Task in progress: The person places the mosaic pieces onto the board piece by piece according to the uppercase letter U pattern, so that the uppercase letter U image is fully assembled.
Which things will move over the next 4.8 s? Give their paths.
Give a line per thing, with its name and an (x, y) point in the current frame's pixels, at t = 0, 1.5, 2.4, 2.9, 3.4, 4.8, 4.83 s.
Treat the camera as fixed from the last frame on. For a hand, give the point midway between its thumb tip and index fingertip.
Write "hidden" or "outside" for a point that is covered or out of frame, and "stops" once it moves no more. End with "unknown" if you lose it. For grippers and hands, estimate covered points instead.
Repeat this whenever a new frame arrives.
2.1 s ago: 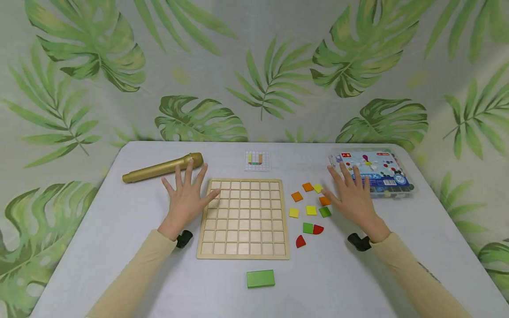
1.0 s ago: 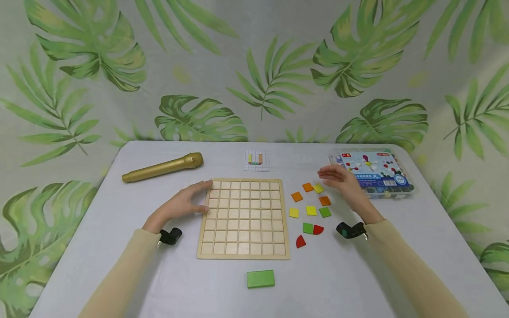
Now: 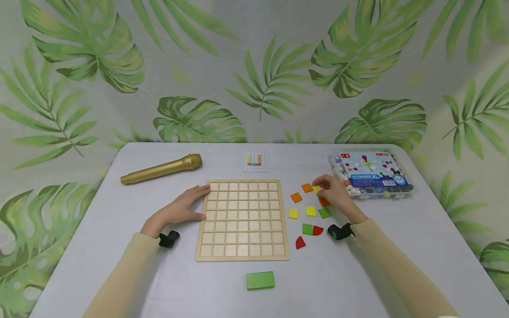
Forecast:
yellow square tile: (317, 189) (252, 186) (221, 194) stops
right hand: (319, 188) (257, 182) (227, 190) (228, 191) (230, 187) (315, 202) (315, 203)

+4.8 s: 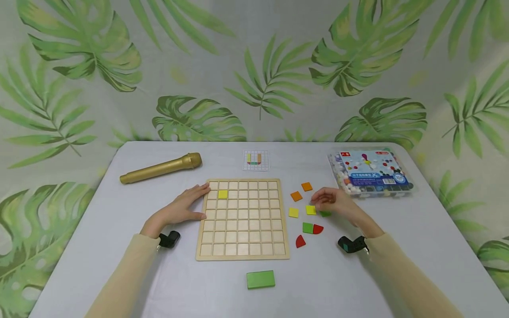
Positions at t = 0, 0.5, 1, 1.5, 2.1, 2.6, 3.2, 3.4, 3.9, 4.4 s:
yellow square tile: (311, 210) (311, 211) (310, 210) (286, 202) (241, 196) (222, 202) stops
right hand: (315, 202) (313, 208) (311, 207) (287, 197) (244, 192) (226, 197) (226, 201) (227, 200) (253, 183) (292, 183)

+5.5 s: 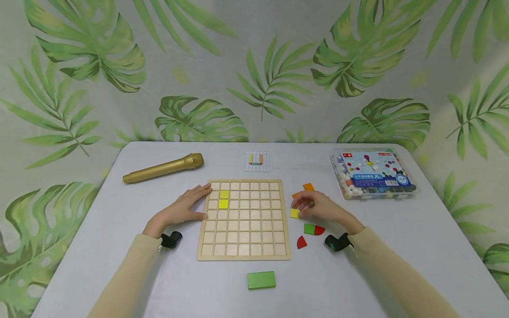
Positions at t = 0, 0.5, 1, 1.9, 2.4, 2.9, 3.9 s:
yellow square tile: (294, 214) (294, 213) (292, 212) (252, 206) (227, 211) (222, 214) (223, 213)
right hand: (299, 209) (297, 212) (295, 209) (255, 202) (231, 206) (225, 209) (262, 196)

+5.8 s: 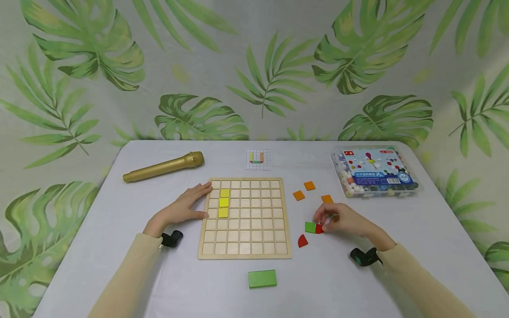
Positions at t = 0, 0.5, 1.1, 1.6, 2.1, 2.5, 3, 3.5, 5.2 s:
red quarter-circle tile: (319, 229) (320, 228) (315, 225) (297, 218) (275, 215) (249, 218) (228, 221) (222, 223) (223, 223)
right hand: (320, 223) (321, 227) (317, 222) (300, 215) (277, 212) (253, 214) (233, 217) (228, 219) (245, 213)

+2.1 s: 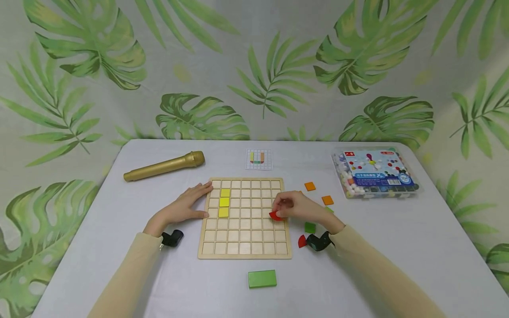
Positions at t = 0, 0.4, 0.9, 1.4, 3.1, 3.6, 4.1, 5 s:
red quarter-circle tile: (275, 216) (250, 218) (228, 221) (222, 223) stops
right hand: (278, 212) (254, 213) (233, 216) (229, 219) (246, 213) (278, 203) (312, 201) (317, 212)

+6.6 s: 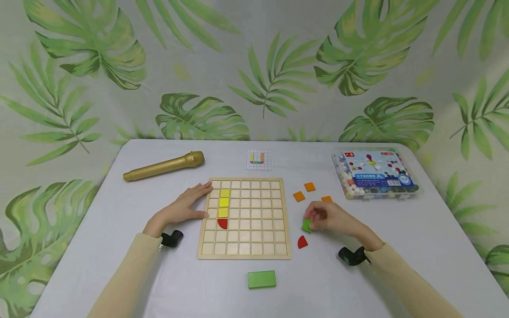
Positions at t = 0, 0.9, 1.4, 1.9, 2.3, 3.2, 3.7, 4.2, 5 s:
green square tile: (306, 225) (267, 216) (240, 220) (233, 223) stops
right hand: (309, 222) (270, 212) (245, 215) (237, 219) (237, 219) (286, 200) (325, 202) (330, 205) (329, 212)

